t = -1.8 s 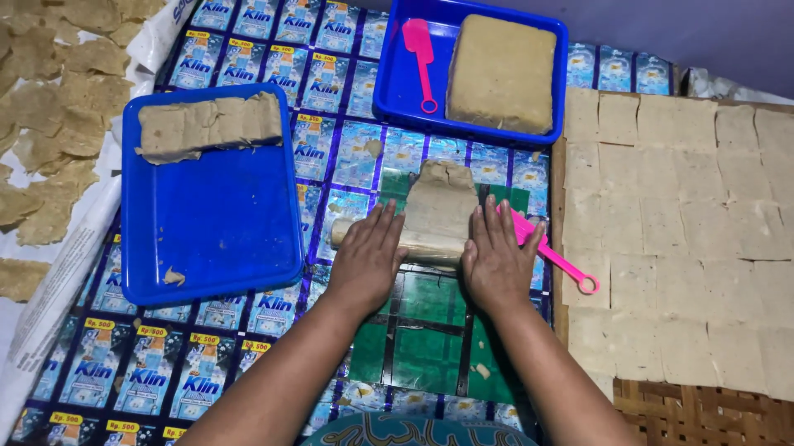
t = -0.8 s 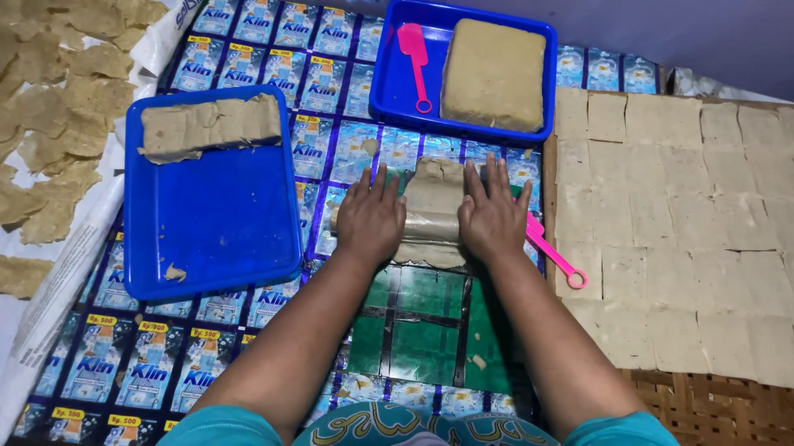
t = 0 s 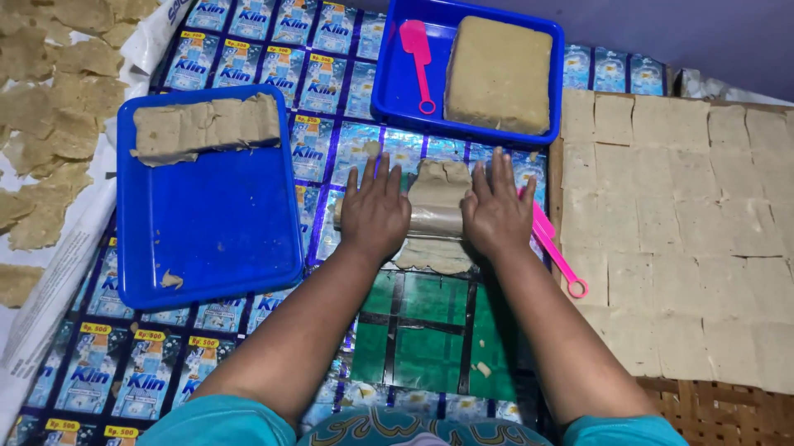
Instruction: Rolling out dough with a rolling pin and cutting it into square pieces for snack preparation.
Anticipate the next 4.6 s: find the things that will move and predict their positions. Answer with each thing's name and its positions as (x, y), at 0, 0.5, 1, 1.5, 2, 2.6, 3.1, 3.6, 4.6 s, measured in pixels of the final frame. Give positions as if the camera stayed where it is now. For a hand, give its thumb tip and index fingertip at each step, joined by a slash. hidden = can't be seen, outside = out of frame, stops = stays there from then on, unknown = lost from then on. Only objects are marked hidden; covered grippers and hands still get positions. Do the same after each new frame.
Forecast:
plastic-wrapped wooden rolling pin: (429, 219) (417, 232) (420, 183) (421, 187) (414, 224) (416, 256) (422, 196) (425, 203) (372, 232)
pink plastic spatula: (551, 247) (551, 247) (551, 247) (551, 247) (551, 247) (551, 247) (551, 247) (509, 188) (501, 268)
rolled piece of dough: (438, 199) (438, 203) (431, 206) (431, 209) (437, 192) (444, 210) (433, 220) (449, 198) (449, 198)
left hand: (404, 196)/(397, 168) (403, 223)/(391, 192) (397, 133)/(386, 100) (393, 150)/(388, 111) (394, 227)/(389, 198) (399, 279)/(388, 242) (406, 157)/(394, 128) (424, 188)/(401, 152) (365, 302)/(381, 263)
right hand: (468, 194)/(477, 166) (467, 225)/(480, 189) (463, 144)/(474, 106) (454, 150)/(468, 116) (445, 227)/(466, 193) (444, 280)/(472, 238) (453, 163)/(471, 131) (517, 162)/(534, 143) (500, 291)/(509, 286)

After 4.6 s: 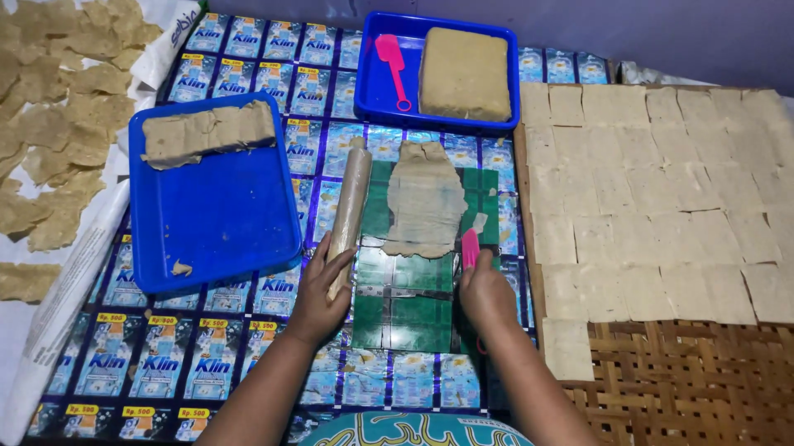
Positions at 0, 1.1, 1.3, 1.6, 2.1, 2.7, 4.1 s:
pink plastic spatula: (470, 251) (462, 205) (465, 189) (436, 214) (410, 246) (414, 214) (502, 236)
right hand: (471, 271)/(479, 268) (452, 216)/(465, 214) (457, 199)/(468, 198) (426, 226)/(438, 225) (398, 263)/(409, 261) (402, 228)/(414, 227) (505, 242)/(500, 234)

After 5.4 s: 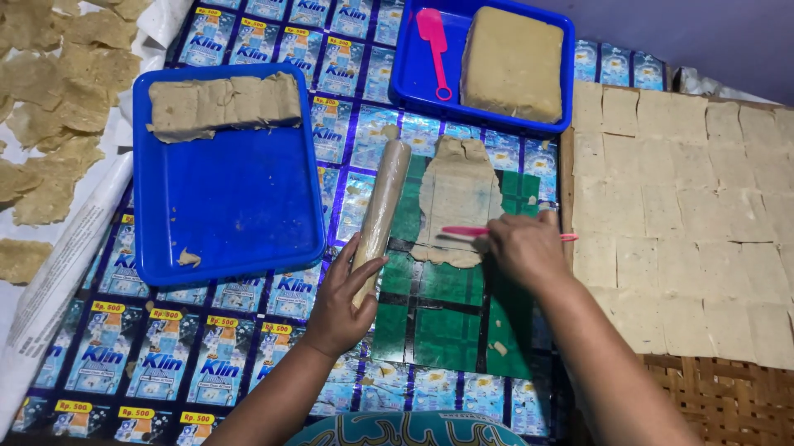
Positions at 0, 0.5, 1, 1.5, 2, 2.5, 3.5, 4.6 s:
pink plastic spatula: (486, 232) (531, 205) (511, 201) (467, 193) (524, 246) (495, 242) (522, 222) (427, 308)
right hand: (487, 238)/(494, 241) (539, 209)/(542, 213) (520, 205)/(524, 211) (473, 197)/(476, 201) (530, 249)/(537, 256) (503, 246)/(507, 248) (518, 223)/(538, 226) (440, 329)/(450, 327)

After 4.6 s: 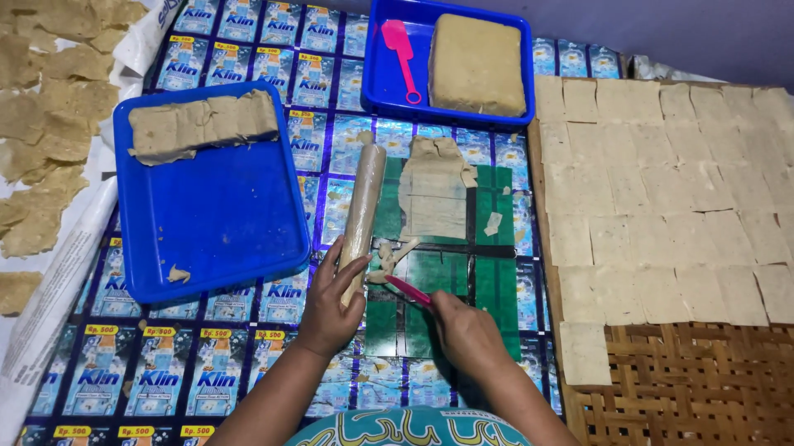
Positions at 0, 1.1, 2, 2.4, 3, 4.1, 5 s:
plastic-wrapped wooden rolling pin: (361, 223) (344, 216) stops
pink plastic spatula: (416, 295) (425, 223) (450, 233) (461, 238) stops
cut dough square: (437, 217) (434, 213) (473, 251) (548, 318) (610, 338) (629, 342) (613, 342)
left hand: (358, 295)/(371, 258) (394, 189)/(421, 203) (483, 181)/(472, 221) (535, 288)/(542, 282) (623, 314)/(618, 310) (633, 309)/(627, 308) (416, 255)/(419, 246)
right hand: (430, 314)/(440, 310) (442, 258)/(439, 248) (541, 254)/(505, 246) (594, 340)/(582, 323) (650, 375)/(650, 359) (673, 382)/(682, 360) (496, 296)/(490, 283)

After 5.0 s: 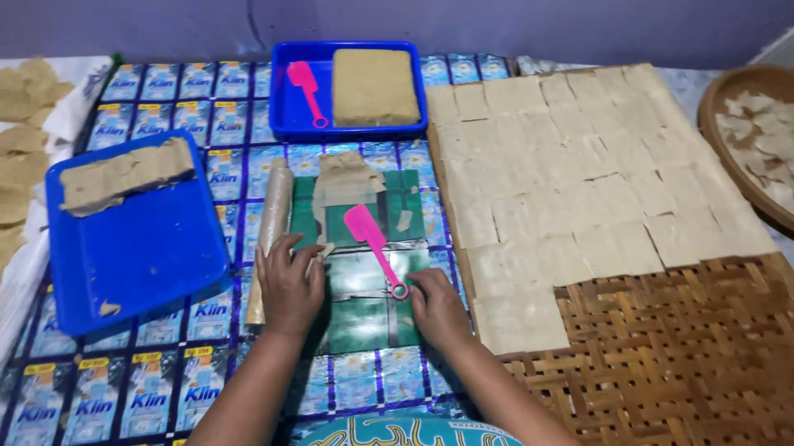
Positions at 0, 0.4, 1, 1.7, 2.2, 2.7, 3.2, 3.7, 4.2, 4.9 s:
pink plastic spatula: (376, 248) (377, 227) (363, 185) (336, 216) (304, 218) (355, 200) (356, 180) (358, 186) (342, 189) (322, 257)
left hand: (320, 260)/(321, 251) (268, 286)/(269, 265) (303, 311)/(295, 269) (282, 308)/(283, 271) (293, 302)/(279, 269) (296, 303)/(282, 270) (298, 303)/(285, 272) (295, 301)/(285, 270) (292, 288)/(284, 255) (328, 172)/(330, 148)
right hand: (410, 290)/(405, 279) (386, 260)/(392, 252) (373, 217)/(371, 199) (377, 245)/(362, 218) (344, 245)/(333, 227) (388, 223)/(384, 212) (387, 204)/(385, 192) (372, 232)/(378, 202) (372, 225)/(362, 201) (359, 157)/(361, 138)

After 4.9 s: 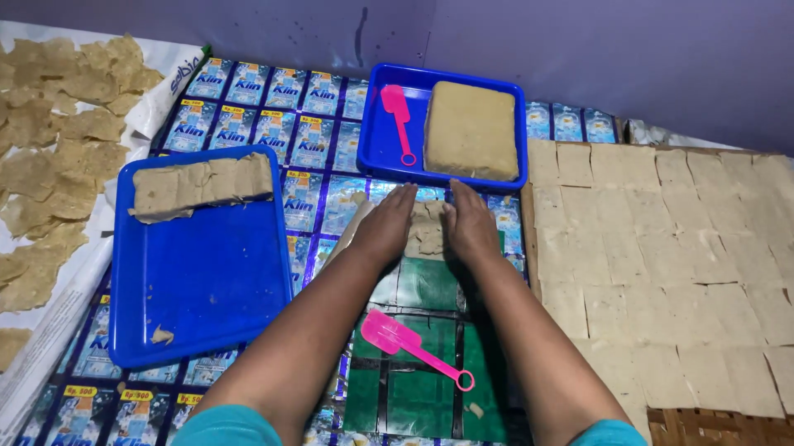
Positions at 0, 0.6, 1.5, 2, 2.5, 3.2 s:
plastic-wrapped wooden rolling pin: (347, 235) (347, 235) (340, 270) (429, 232) stops
rolled piece of dough: (426, 229) (424, 237) (428, 238) (429, 250) (430, 260) (426, 265)
left hand: (410, 215)/(416, 188) (413, 235)/(422, 206) (344, 298)/(326, 260) (421, 250)/(404, 220) (397, 222)/(385, 227) (392, 194)/(381, 205)
right hand: (448, 206)/(452, 183) (434, 244)/(436, 220) (463, 241)/(448, 225) (461, 219)/(482, 226) (464, 225)/(478, 238) (460, 211)/(471, 216)

